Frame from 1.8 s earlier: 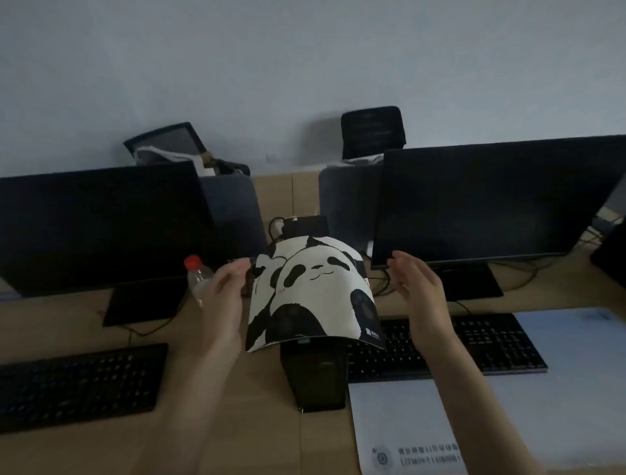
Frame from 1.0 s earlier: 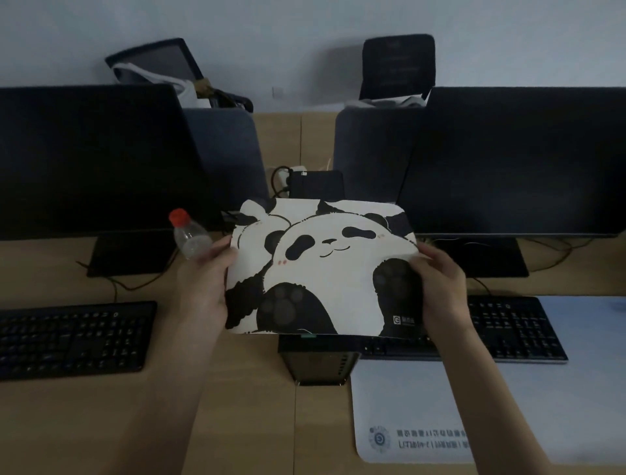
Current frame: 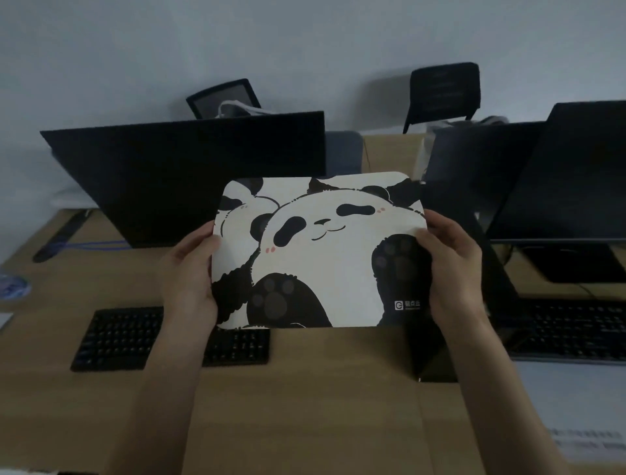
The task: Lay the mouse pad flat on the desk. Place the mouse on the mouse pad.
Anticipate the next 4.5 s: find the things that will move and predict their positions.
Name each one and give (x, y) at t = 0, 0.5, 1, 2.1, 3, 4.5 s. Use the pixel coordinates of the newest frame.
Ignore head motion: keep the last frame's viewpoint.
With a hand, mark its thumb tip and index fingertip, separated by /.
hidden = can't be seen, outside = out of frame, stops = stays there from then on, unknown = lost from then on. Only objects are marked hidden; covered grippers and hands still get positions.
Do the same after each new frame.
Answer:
panda mouse pad: (323, 250) (311, 321) (332, 369) (328, 370) (327, 372) (330, 376)
left hand: (220, 236)/(219, 220) (240, 313)/(241, 297) (273, 357)/(270, 343) (297, 345)/(294, 319) (306, 350)/(288, 326) (339, 309)/(346, 306)
right hand: (418, 230)/(417, 209) (382, 306)/(381, 289) (386, 353)/(387, 336) (336, 343)/(348, 319) (356, 346)/(374, 324) (349, 286)/(352, 271)

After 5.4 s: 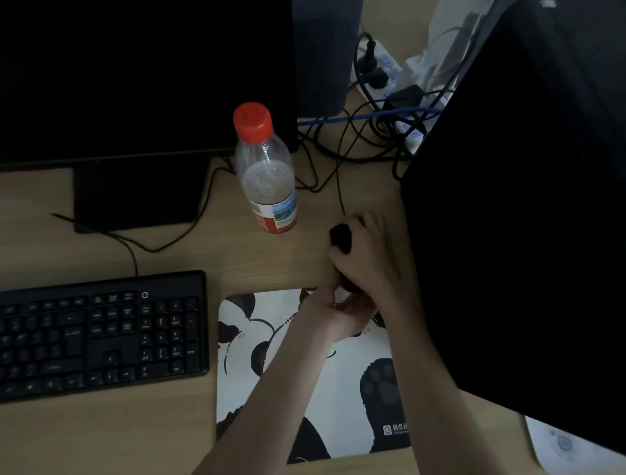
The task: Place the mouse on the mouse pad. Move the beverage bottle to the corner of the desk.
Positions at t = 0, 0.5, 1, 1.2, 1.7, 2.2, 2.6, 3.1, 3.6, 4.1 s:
black wired mouse: (347, 257) (322, 347) (308, 380) (308, 381) (307, 372) (307, 372) (307, 372) (307, 372) (307, 372) hidden
clear beverage bottle with red cap: (268, 176) (268, 176) (268, 176) (268, 176) (268, 176) (267, 174) (272, 179) outside hidden hidden
left hand: (361, 272)/(370, 273) (327, 365)/(354, 374) (315, 395)/(332, 402) (312, 402)/(333, 411) (241, 395)/(250, 403) (297, 205)/(255, 164) (280, 212)/(255, 174) (45, 298)/outside unknown
right hand: (333, 246)/(342, 224) (310, 334)/(314, 296) (293, 361)/(300, 319) (291, 360)/(298, 317) (310, 279)/(310, 240) (249, 196)/(286, 129) (248, 200)/(275, 141) outside unknown

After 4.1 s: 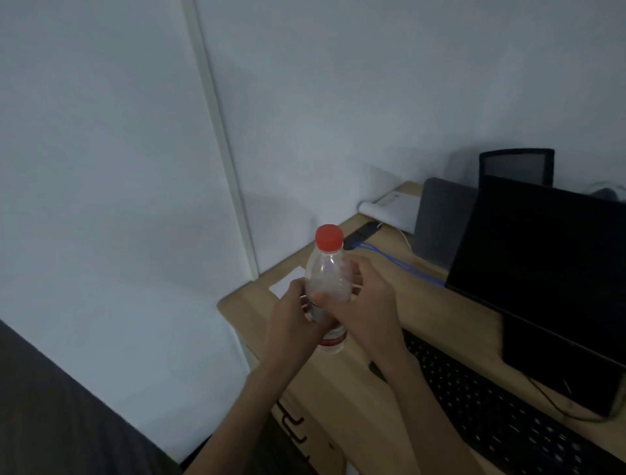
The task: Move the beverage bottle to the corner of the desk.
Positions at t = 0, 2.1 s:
clear beverage bottle with red cap: (330, 288) (300, 224)
left hand: (338, 301)/(320, 280) (302, 237)/(295, 222)
right hand: (310, 293)/(334, 254) (297, 226)/(316, 216)

